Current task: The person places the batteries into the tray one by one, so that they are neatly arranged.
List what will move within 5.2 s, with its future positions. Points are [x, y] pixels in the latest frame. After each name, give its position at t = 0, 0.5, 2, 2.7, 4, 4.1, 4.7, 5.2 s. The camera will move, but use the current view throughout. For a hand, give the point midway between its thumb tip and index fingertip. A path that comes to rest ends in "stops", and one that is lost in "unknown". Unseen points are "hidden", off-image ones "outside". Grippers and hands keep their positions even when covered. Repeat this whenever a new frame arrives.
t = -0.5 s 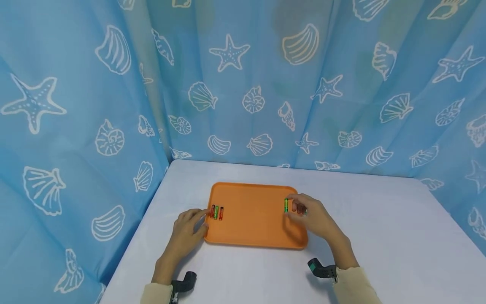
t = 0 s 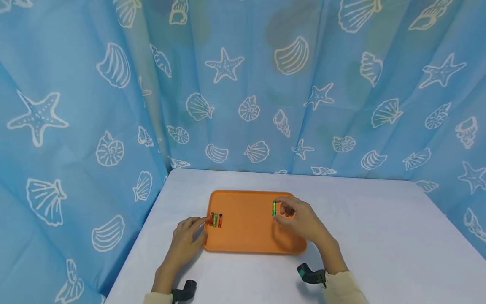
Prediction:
green battery: [274, 209] [255, 206] [224, 220] stops
right hand: [275, 208] [257, 206] [228, 218] [258, 206] [312, 206] stops

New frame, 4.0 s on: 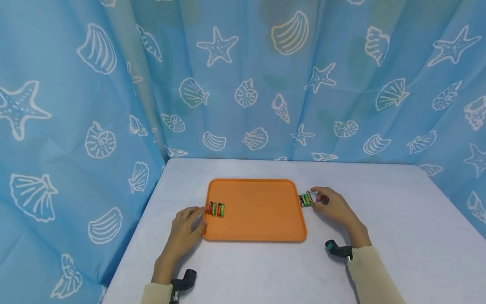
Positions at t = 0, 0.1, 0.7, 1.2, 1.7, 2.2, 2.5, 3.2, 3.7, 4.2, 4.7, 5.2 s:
grey battery: [310, 197] [310, 197] [310, 197] [309, 194] [297, 193] [284, 195] [273, 196] [254, 202] [242, 205] [228, 210] stops
right hand: [312, 195] [312, 195] [311, 197] [310, 195] [298, 194] [286, 196] [276, 198] [256, 203] [245, 206] [232, 210] [230, 209] [235, 207]

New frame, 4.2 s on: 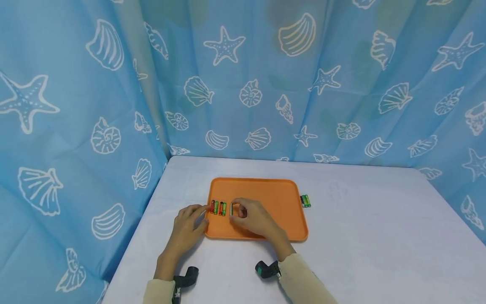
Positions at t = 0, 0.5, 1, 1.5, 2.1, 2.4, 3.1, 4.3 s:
right hand: [234, 210] [232, 208] [237, 206] [276, 195] [306, 196] [311, 200] [309, 199] [302, 198]

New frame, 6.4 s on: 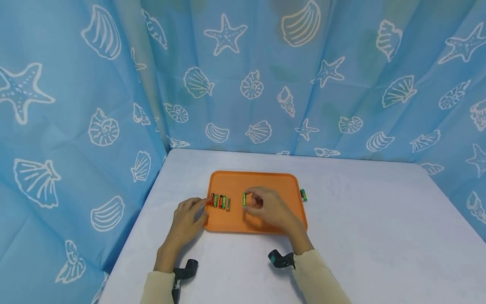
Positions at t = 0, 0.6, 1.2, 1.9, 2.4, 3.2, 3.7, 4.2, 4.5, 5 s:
green battery: [245, 199] [235, 204] stops
right hand: [248, 200] [239, 205] [236, 204] [245, 197] [267, 194] [307, 191] [305, 193] [306, 194] [306, 195] [306, 190]

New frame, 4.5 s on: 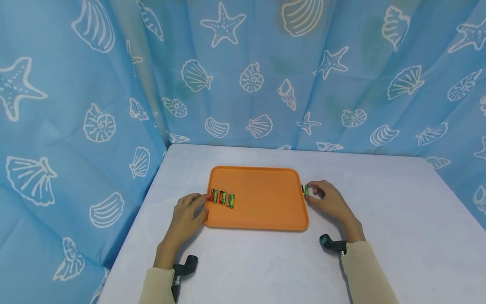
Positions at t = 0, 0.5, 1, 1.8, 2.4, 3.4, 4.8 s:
green battery: [307, 191] [308, 186] [289, 184] [258, 187] [241, 191] [236, 201] [237, 202]
right hand: [308, 190] [308, 186] [290, 185] [261, 189] [245, 192] [240, 202] [304, 186]

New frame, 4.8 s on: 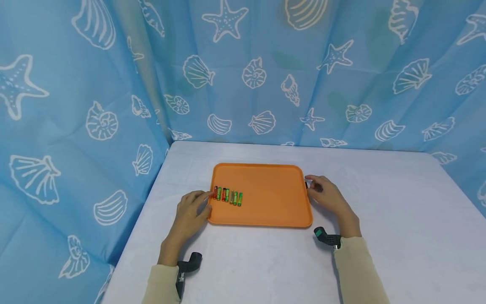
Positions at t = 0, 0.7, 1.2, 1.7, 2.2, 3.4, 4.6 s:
black battery: [307, 187] [308, 187] [310, 183] [289, 181] [274, 187] [256, 196] [247, 199]
right hand: [308, 183] [307, 188] [310, 183] [291, 181] [276, 187] [258, 196] [249, 200]

